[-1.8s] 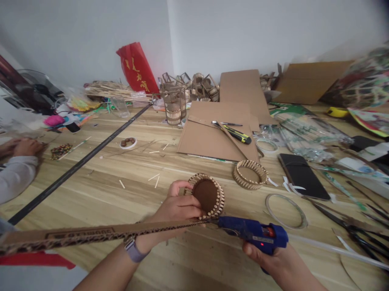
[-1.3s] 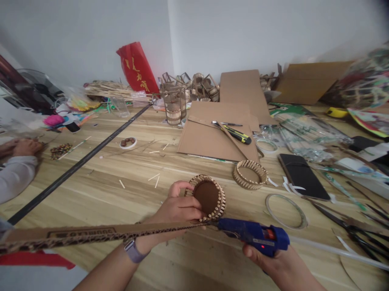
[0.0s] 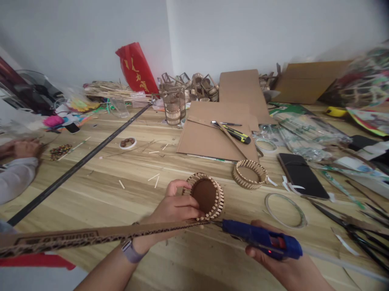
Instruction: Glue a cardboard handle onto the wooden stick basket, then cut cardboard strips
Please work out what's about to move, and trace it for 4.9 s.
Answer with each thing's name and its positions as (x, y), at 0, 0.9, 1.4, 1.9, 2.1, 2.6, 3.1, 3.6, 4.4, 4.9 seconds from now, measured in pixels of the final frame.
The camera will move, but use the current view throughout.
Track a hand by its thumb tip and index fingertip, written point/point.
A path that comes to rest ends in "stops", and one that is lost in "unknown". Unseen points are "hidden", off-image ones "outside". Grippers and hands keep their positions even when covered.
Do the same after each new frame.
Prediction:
blue hot glue gun: (265, 239) (265, 239) (266, 240) (259, 237) (255, 228) (253, 225) (257, 238) stops
wooden stick basket with cardboard base: (204, 196) (205, 196) (205, 197) (206, 196) (202, 190) (198, 186) (198, 187) (196, 182) stops
long cardboard handle strip: (115, 234) (115, 233) (115, 221) (108, 188) (107, 174) (115, 147) (131, 142) (203, 136) stops
left hand: (208, 223)/(205, 219) (209, 229)/(204, 221) (210, 233)/(202, 223) (207, 234)/(200, 221) (205, 221)/(199, 213) (203, 207)/(198, 203) (204, 206)/(200, 201) (197, 199)/(200, 196) (194, 200)/(197, 199) (194, 200)/(198, 199)
right hand: (239, 243)/(252, 249) (240, 243)/(250, 247) (239, 243)/(248, 244) (237, 244)/(242, 244) (239, 233)/(243, 241) (260, 240)/(249, 230) (262, 226)/(256, 211) (201, 198)/(188, 181) (197, 196)/(189, 186) (196, 199)/(187, 182)

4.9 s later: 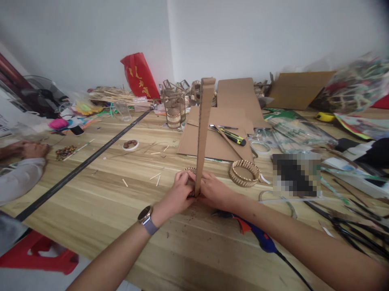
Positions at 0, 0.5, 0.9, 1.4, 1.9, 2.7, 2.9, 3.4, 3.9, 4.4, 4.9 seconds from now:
long cardboard handle strip: (202, 137) (202, 137) (202, 137) (202, 137) (203, 138) (206, 138) (201, 137) (194, 136) (196, 137) (201, 136) (202, 137)
wooden stick ring: (244, 173) (244, 173) (244, 173) (244, 173) (244, 173) (244, 173) (244, 173) (241, 171) (243, 171) (207, 166) (197, 172)
left hand: (193, 198)/(197, 196) (195, 198)/(197, 196) (194, 197)/(197, 196) (194, 198)/(197, 196) (194, 197)/(197, 195) (193, 196)/(195, 195) (193, 194)/(196, 192) (190, 191)/(193, 190) (191, 191)/(194, 189) (191, 193)/(188, 178) (187, 187)/(183, 172)
right hand: (196, 196)/(187, 181) (196, 196)/(188, 183) (197, 196)/(188, 180) (196, 197)/(187, 183) (197, 196)/(187, 182) (196, 196)/(187, 183) (197, 199)/(187, 181) (232, 178)/(237, 174) (252, 177)/(251, 178) (221, 164)/(217, 170) (209, 167)/(207, 174)

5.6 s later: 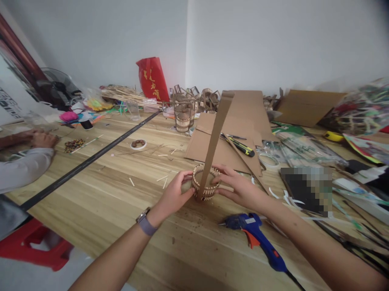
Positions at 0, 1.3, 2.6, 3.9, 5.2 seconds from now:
left hand: (193, 189)/(194, 174) (198, 197)/(196, 171) (199, 200)/(197, 173) stops
right hand: (216, 190)/(212, 187) (208, 190)/(210, 189) (215, 197)/(213, 172) (211, 190)/(215, 195) (223, 194)/(216, 192)

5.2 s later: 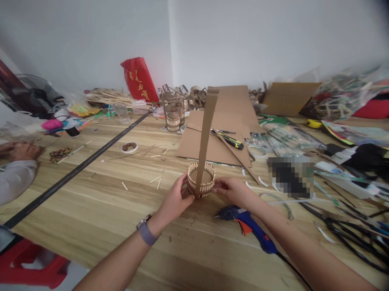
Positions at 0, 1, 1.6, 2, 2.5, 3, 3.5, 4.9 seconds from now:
right hand: (216, 188)/(210, 187) (204, 188)/(199, 188) (215, 185)/(205, 177) (216, 188)/(210, 166) (208, 185)/(206, 186) (206, 187)/(203, 187) (209, 186)/(202, 176) (205, 185)/(197, 182)

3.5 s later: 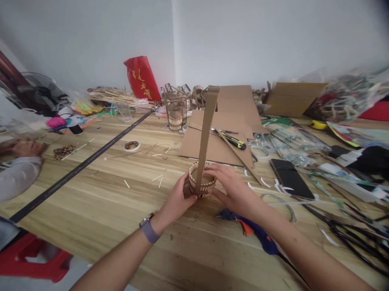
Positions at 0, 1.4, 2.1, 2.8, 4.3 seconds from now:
long cardboard handle strip: (204, 141) (203, 141) (203, 142) (202, 143) (206, 152)
left hand: (197, 198)/(192, 172) (198, 197)/(193, 172) (196, 196)/(192, 173) (193, 193)/(190, 171) (179, 165)/(195, 162)
right hand: (210, 186)/(203, 175) (206, 185)/(199, 182) (220, 179)/(212, 172) (218, 182)/(211, 183) (242, 157)/(222, 163)

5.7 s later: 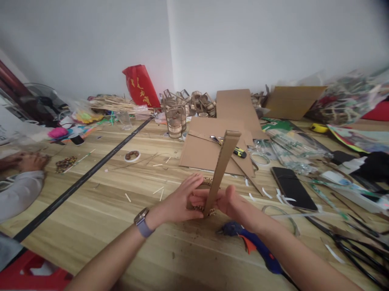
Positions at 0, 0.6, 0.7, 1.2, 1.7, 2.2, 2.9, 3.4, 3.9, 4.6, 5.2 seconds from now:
long cardboard handle strip: (219, 172) (219, 171) (220, 171) (220, 172) (220, 172) (222, 172) (219, 171) (212, 171) (208, 175) stops
left hand: (204, 219)/(206, 179) (211, 195)/(217, 179) (213, 204)/(218, 189) (217, 204)/(223, 197) (216, 201)/(224, 198) (216, 201)/(222, 199) (216, 199)/(220, 205) (215, 198)/(215, 208) (214, 198)/(212, 206) (214, 196)/(214, 204) (209, 191)/(215, 198)
right hand: (228, 184)/(192, 197) (206, 212)/(192, 209) (205, 211)/(191, 210) (205, 209)/(191, 209) (204, 209)/(193, 212) (212, 209)/(197, 199) (207, 195)/(210, 211) (204, 189)/(208, 202) (202, 186)/(203, 195) (202, 183)/(197, 182) (204, 180)/(203, 188)

